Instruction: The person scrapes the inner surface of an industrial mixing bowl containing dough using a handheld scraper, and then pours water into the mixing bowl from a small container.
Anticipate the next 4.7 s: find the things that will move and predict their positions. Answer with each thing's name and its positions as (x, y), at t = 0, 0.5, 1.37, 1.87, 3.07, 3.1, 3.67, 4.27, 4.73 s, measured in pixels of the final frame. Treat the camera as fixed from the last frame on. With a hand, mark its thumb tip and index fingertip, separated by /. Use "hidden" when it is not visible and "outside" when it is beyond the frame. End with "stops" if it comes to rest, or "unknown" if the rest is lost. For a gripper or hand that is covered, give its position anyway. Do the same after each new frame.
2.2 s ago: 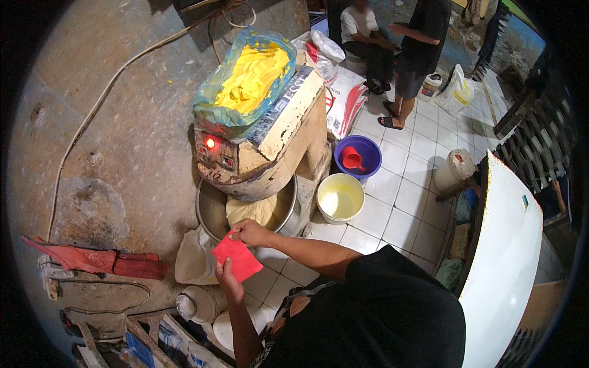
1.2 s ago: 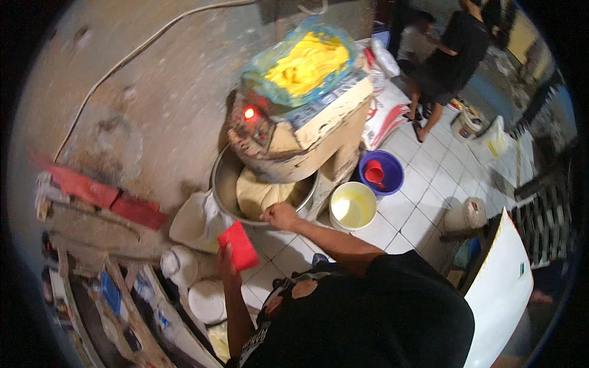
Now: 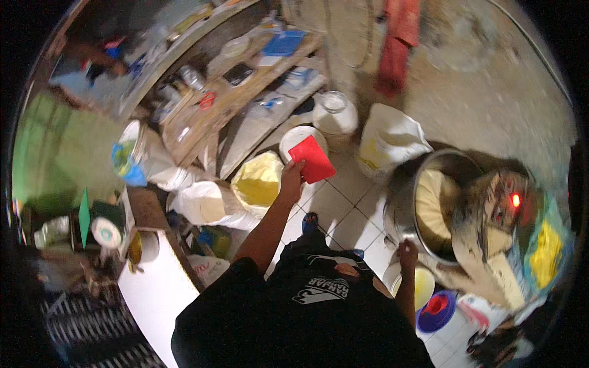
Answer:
red plastic dough scraper: (312, 159) (216, 132) (208, 123) stops
left hand: (300, 164)/(302, 161) (213, 138)/(211, 135) (274, 135)/(277, 134) (278, 205)/(277, 206) (282, 201)/(281, 205) (284, 199)/(284, 202) (282, 203)/(285, 207) (292, 201)/(292, 203) (280, 213)/(282, 215)
right hand: (399, 245)/(402, 241) (395, 266)/(396, 265) (450, 201)/(442, 208) (418, 230)/(419, 233) (409, 205)/(408, 205) (411, 202)/(411, 201) (417, 204)/(416, 203) (412, 211)/(413, 209) (412, 210)/(413, 207)

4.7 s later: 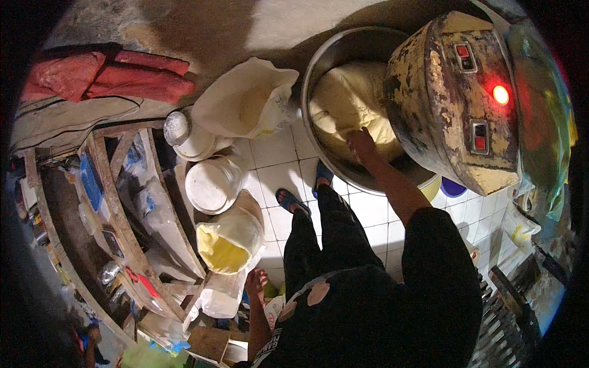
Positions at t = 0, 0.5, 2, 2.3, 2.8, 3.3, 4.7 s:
right hand: (348, 139)/(346, 134) (356, 139)/(351, 133) (361, 142)/(359, 135) (350, 137)/(350, 135) (342, 145)/(342, 143) (349, 137)/(347, 135) (348, 136)/(347, 134)

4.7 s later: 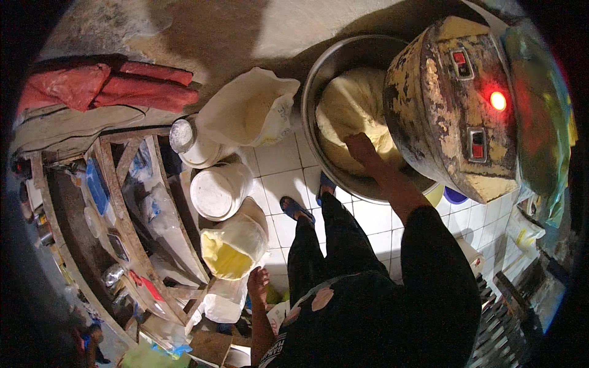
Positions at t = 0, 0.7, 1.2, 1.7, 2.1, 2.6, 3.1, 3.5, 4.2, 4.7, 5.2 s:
left hand: (257, 272)/(259, 267) (264, 267)/(264, 264) (275, 267)/(276, 263) (295, 249)/(294, 246) (446, 248)/(457, 234) (511, 196)/(522, 183) (516, 207)/(529, 199) (514, 198)/(529, 191) (497, 185)/(521, 175) (501, 194)/(525, 181) (500, 192)/(524, 179)
right hand: (350, 145)/(349, 142) (344, 168)/(344, 154) (394, 259)/(397, 256) (419, 272)/(415, 272) (434, 264)/(430, 265) (449, 238)/(448, 235) (450, 251)/(446, 250) (429, 276)/(429, 276) (458, 184)/(457, 183) (460, 173)/(460, 170) (451, 171)/(449, 172)

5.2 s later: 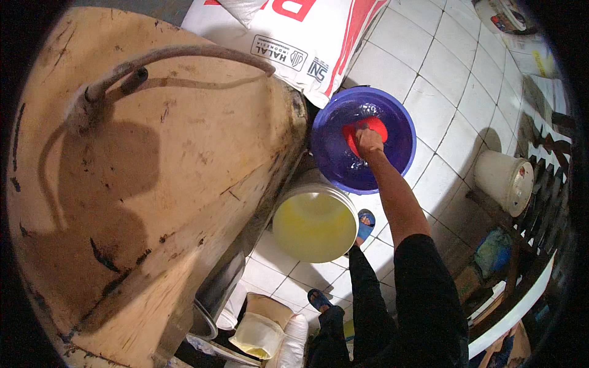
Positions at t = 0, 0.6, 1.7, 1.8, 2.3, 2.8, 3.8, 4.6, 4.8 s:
red plastic water dipper with handle: (365, 134) (378, 146) (451, 220) (403, 297) outside (170, 330) (166, 302) (161, 311) (159, 311)
left hand: outside (158, 364)/(127, 363) outside outside (274, 348)/(270, 344) (274, 360)/(276, 356) (239, 346)/(241, 345) (207, 334)/(210, 329) (214, 333)/(216, 328)
right hand: (359, 135)/(361, 136) (384, 139)/(382, 129) (504, 225)/(495, 197) (461, 319)/(447, 301) outside (167, 351)/(162, 346) (160, 311)/(162, 307) (158, 321)/(161, 318) (156, 321)/(160, 320)

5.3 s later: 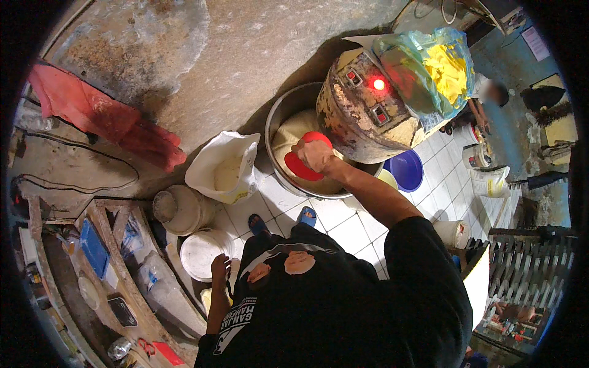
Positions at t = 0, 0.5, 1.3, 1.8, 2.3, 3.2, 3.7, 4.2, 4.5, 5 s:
left hand: (223, 256)/(225, 254) (225, 254)/(227, 252) (226, 254)/(228, 252) (229, 256)/(229, 252) (228, 257)/(230, 254) (232, 258)/(231, 254) (234, 258)/(235, 256) (234, 259)/(235, 256) (235, 258)/(236, 256) (241, 257)/(242, 255)
right hand: (302, 156)/(305, 157) (297, 153)/(299, 153) (295, 150)/(296, 150) (294, 150)/(295, 149) (292, 152)/(294, 151) (291, 151)/(292, 148) (293, 151)/(293, 148) (291, 152)/(293, 150) (292, 152)/(294, 149) (296, 151)/(297, 148)

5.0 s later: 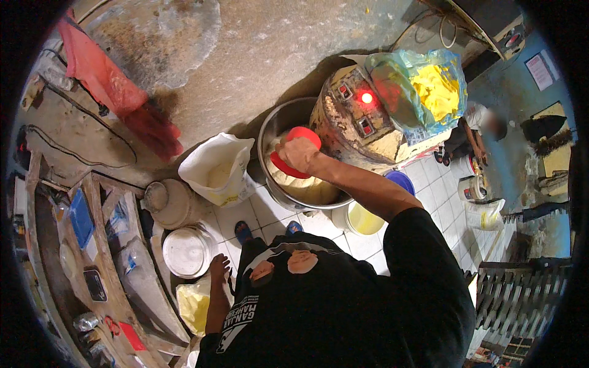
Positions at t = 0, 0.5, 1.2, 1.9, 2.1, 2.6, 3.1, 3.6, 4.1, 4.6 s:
red plastic water dipper with handle: (295, 151) (294, 148) (345, 214) (417, 259) (417, 234) (402, 196) (408, 200) stops
left hand: (221, 256)/(222, 254) (230, 268)/(231, 266) (228, 275)/(231, 276) (263, 265)/(264, 265) (275, 280)/(277, 279) (361, 253)/(355, 253) (346, 271)/(339, 272) (334, 258)/(329, 257) (301, 283)/(300, 284) (334, 273)/(332, 273)
right hand: (283, 155)/(286, 152) (283, 152)/(283, 147) (360, 210)/(355, 204) (422, 260)/(421, 256) (420, 238)/(421, 234) (403, 202)/(403, 199) (395, 224)/(394, 222) (398, 265)/(398, 263) (382, 309)/(382, 311) (391, 307)/(388, 308)

